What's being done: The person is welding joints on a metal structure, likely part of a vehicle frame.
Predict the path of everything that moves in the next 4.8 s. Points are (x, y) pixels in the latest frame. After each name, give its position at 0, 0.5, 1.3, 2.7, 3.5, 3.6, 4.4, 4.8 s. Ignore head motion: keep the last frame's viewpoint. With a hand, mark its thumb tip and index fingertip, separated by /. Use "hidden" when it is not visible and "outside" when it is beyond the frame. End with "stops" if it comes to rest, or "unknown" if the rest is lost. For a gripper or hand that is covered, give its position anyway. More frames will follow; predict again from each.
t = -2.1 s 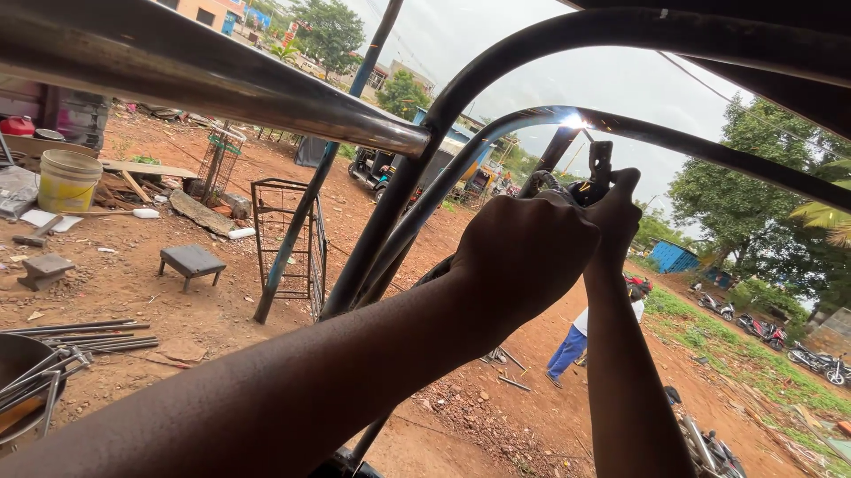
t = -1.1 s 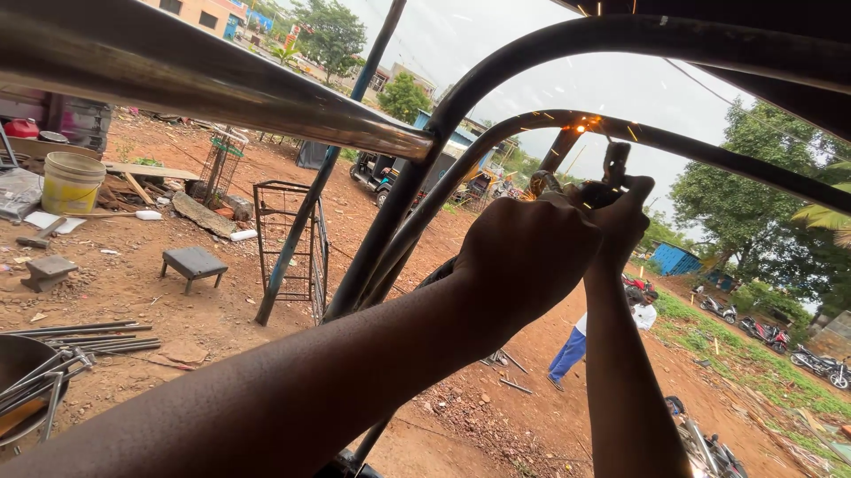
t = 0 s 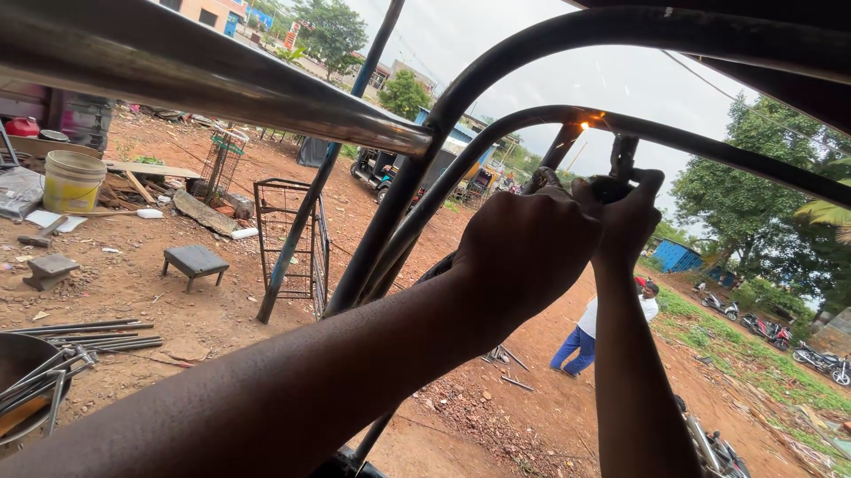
left hand: (573, 220)/(556, 215) (575, 220)/(557, 213) (575, 218)/(559, 208) (571, 231)/(562, 226) (571, 229)/(559, 228) (569, 230)/(556, 232) (566, 224)/(553, 218) (565, 231)/(553, 228)

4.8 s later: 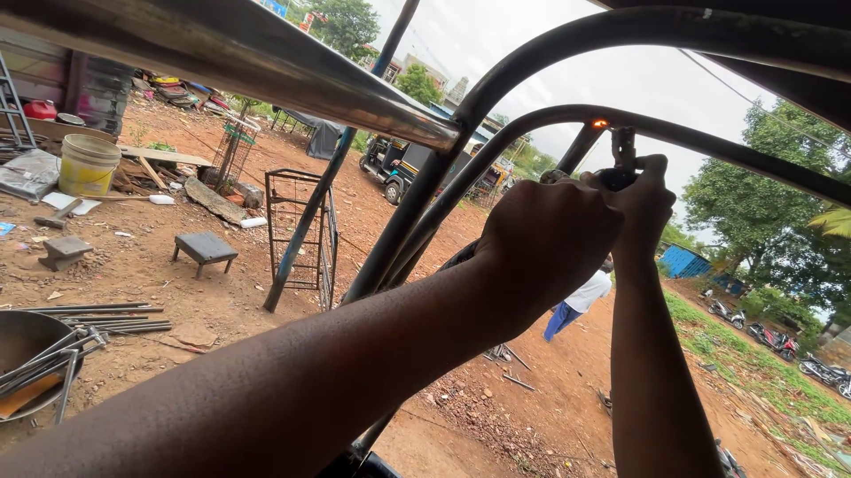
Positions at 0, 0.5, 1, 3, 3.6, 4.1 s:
left hand: (583, 229)/(571, 226) (585, 230)/(569, 230) (586, 224)/(572, 231) outside unknown

